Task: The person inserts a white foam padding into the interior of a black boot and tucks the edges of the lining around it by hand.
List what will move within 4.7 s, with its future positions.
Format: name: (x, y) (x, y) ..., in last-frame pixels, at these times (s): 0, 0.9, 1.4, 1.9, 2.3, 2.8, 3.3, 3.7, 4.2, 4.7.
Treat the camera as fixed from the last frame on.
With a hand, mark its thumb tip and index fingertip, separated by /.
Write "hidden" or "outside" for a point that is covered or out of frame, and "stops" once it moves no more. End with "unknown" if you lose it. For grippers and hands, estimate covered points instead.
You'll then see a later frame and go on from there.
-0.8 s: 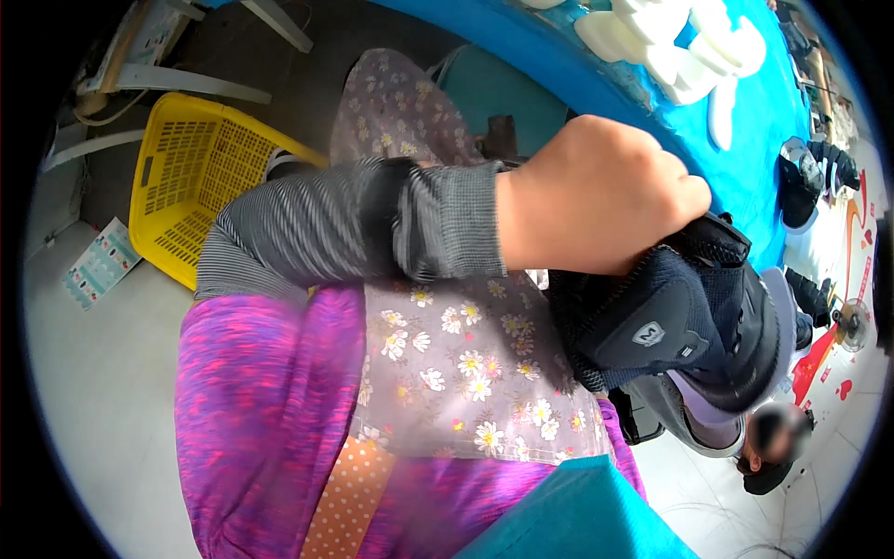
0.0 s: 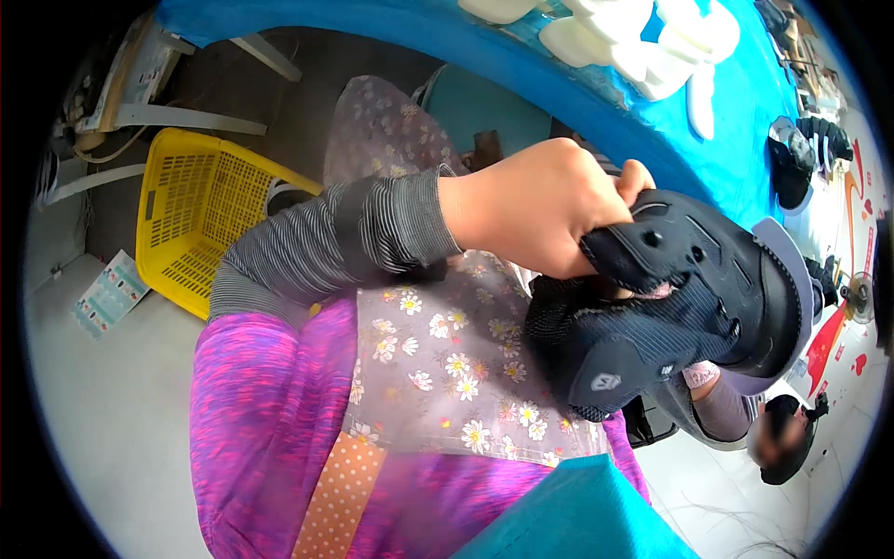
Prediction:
black boot upper: (673, 300) (680, 235) (644, 295) (669, 314) (677, 289) (667, 316) (655, 320) (658, 327) (639, 298) (664, 307)
left hand: (626, 289)/(599, 230) (617, 128)/(616, 108) (593, 208)/(573, 185) (605, 230)/(602, 202) (629, 202)/(633, 176) (591, 224)/(604, 205) (610, 233)/(597, 213) (579, 239)/(571, 224) (577, 265)/(554, 234) (577, 304)/(546, 264)
right hand: (645, 235)/(636, 209) (610, 207)/(614, 166) (648, 250)/(686, 179) (761, 276)/(782, 275) (684, 173)/(721, 151) (742, 229)/(710, 187) (744, 230)/(689, 183) (733, 209)/(703, 175) (613, 183)/(613, 167) (661, 203)/(631, 193)

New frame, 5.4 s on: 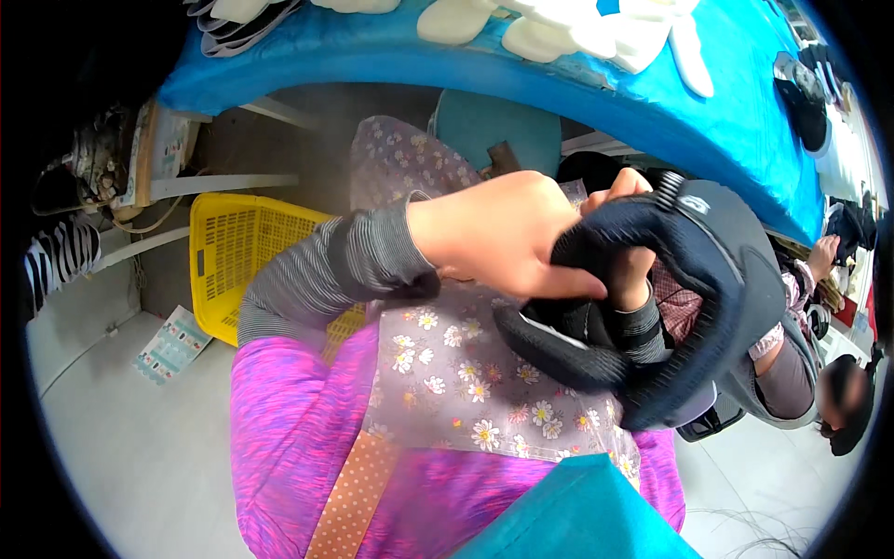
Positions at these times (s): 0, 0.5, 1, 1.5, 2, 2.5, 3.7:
black boot upper: (677, 293) (667, 251) (672, 308) (679, 273) (669, 252) (614, 216) (589, 222)
left hand: (585, 301)/(580, 271) (566, 333)/(560, 303) (539, 331)/(555, 299) (613, 311)/(592, 300) (601, 294)/(593, 286) (534, 186)/(536, 190) (583, 206)/(614, 188)
right hand: (622, 208)/(620, 213) (604, 204)/(588, 201) (581, 268)/(570, 228) (571, 234)/(561, 191) (622, 237)/(583, 222) (628, 143)/(647, 110) (636, 187)/(651, 136)

